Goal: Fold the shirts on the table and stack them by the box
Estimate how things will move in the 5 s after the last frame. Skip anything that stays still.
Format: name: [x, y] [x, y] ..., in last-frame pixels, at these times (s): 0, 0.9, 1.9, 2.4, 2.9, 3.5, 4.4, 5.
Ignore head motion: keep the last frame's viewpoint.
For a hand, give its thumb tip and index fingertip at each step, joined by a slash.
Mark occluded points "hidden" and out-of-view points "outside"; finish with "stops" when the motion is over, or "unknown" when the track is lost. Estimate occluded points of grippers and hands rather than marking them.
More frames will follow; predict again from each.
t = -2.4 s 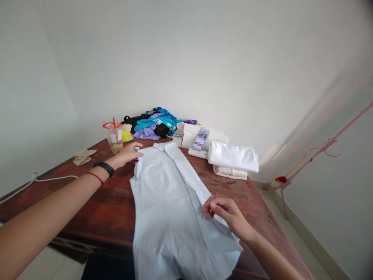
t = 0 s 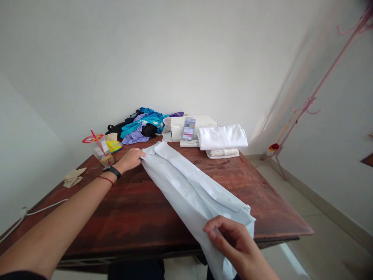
white collared short-sleeve shirt: [192, 196] [198, 194] [193, 192] [186, 187] [191, 189] [189, 199] [185, 203] [184, 196]
left hand: [140, 158]/[144, 161] [167, 155]/[170, 147] [183, 183]/[183, 166] [203, 252]/[211, 205] [198, 238]/[215, 215] [192, 253]/[207, 241] [186, 246]/[195, 241] [173, 231]/[175, 216]
right hand: [209, 230]/[204, 233] [231, 220]/[227, 223] [235, 258]/[217, 226] [229, 230]/[213, 222] [252, 237]/[232, 207] [248, 248]/[233, 234] [228, 217]/[229, 224] [210, 194]/[211, 188]

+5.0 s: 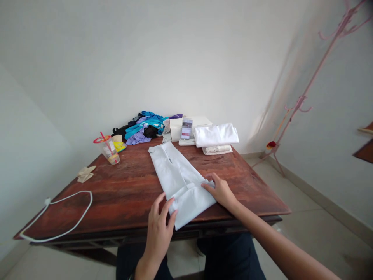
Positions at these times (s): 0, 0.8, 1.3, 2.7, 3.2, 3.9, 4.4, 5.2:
white collared short-sleeve shirt: [181, 185] [181, 183] [181, 205] [177, 190] [176, 190] [175, 187] [174, 193] [175, 202]
left hand: [172, 211]/[174, 200] [169, 220]/[182, 207] [159, 253]/[166, 237] [162, 202]/[161, 191] [173, 198]/[172, 176] [193, 196]/[197, 181] [166, 197]/[171, 183] [158, 218]/[165, 205]
right hand: [203, 183]/[205, 179] [214, 223]/[203, 195] [217, 233]/[208, 225] [192, 179]/[195, 170] [184, 192]/[176, 176] [192, 196]/[187, 179] [195, 226]/[184, 191] [195, 211]/[190, 200]

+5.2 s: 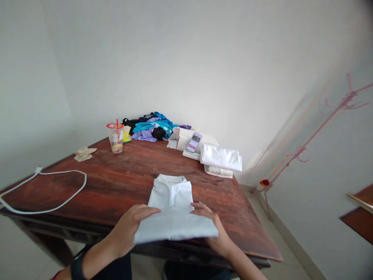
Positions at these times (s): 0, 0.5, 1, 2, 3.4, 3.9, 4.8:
white collared short-sleeve shirt: [173, 212] [173, 190] [174, 194] [171, 190] [174, 190] [174, 191] [173, 188]
left hand: [152, 224]/[161, 212] [156, 191]/[149, 175] [172, 186]/[175, 175] [171, 182]/[176, 174] [174, 173]/[180, 169] [174, 177]/[178, 174] [174, 174]/[179, 174]
right hand: [192, 227]/[188, 214] [190, 185]/[194, 180] [175, 184]/[176, 174] [175, 179]/[177, 172] [183, 178]/[180, 174] [187, 174]/[184, 172] [179, 199]/[176, 176]

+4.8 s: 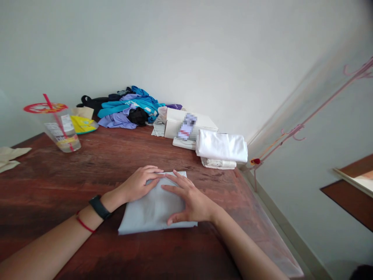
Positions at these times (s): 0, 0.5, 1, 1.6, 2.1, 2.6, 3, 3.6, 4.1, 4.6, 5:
white collared short-sleeve shirt: [159, 203] [160, 205] [161, 191] [166, 163] [169, 185] [176, 174] [189, 159] [221, 138] stops
left hand: [160, 180]/[167, 177] [163, 189]/[170, 180] [152, 208]/[178, 193] [157, 165]/[157, 159] [163, 171]/[165, 162] [161, 169]/[155, 152] [155, 161]/[155, 153] [168, 190]/[173, 191] [170, 191]/[175, 193] stops
right hand: [168, 225]/[162, 185] [172, 195]/[165, 181] [184, 179]/[175, 174] [200, 179]/[184, 163] [183, 183]/[179, 172] [188, 173]/[186, 166] [201, 164]/[201, 156] [225, 145]/[218, 147] [194, 163]/[196, 175] [184, 173]/[185, 181] [185, 173]/[185, 181]

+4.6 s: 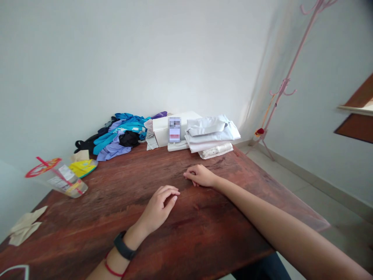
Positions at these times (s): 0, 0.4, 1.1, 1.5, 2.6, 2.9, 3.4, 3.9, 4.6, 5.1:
white collared short-sleeve shirt: [207, 125] [207, 125] [207, 125] [207, 125] [208, 132] [204, 137] [198, 142] [177, 186] [175, 212] [173, 216]
left hand: [176, 196]/[181, 197] [177, 197]/[182, 197] [178, 197]/[183, 198] [177, 197]/[183, 197] [176, 197]/[182, 197] [176, 197]/[182, 197] [173, 192]/[177, 188] [161, 185]/[147, 166] [142, 176]/[125, 165] [156, 196]/[165, 190]
right hand: [184, 175]/[188, 181] [184, 174]/[189, 181] [184, 173]/[187, 179] [206, 143]/[206, 147] [232, 134]/[226, 134] [220, 139]/[218, 138] [209, 148]/[209, 142] unknown

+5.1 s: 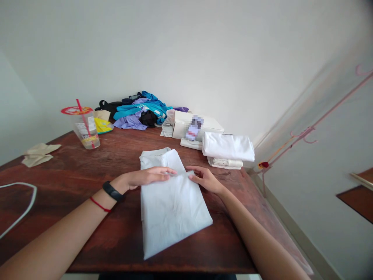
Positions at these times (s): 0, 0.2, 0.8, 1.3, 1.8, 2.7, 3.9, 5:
white collared short-sleeve shirt: [172, 201] [179, 218] [173, 214] [172, 213] [172, 213] [173, 210] stops
left hand: [171, 176]/[176, 175] [161, 157]/[180, 176] [176, 171]/[179, 176] [177, 176]/[176, 182] [175, 179]/[169, 185] [161, 176]/[157, 167] [134, 136]/[131, 141] [168, 173]/[171, 163]
right hand: [192, 173]/[186, 169] [207, 159]/[189, 166] [187, 186]/[180, 180] [176, 211]/[171, 191] [177, 196]/[178, 196] [199, 165]/[200, 165] [206, 161]/[209, 166] [193, 171]/[191, 176]

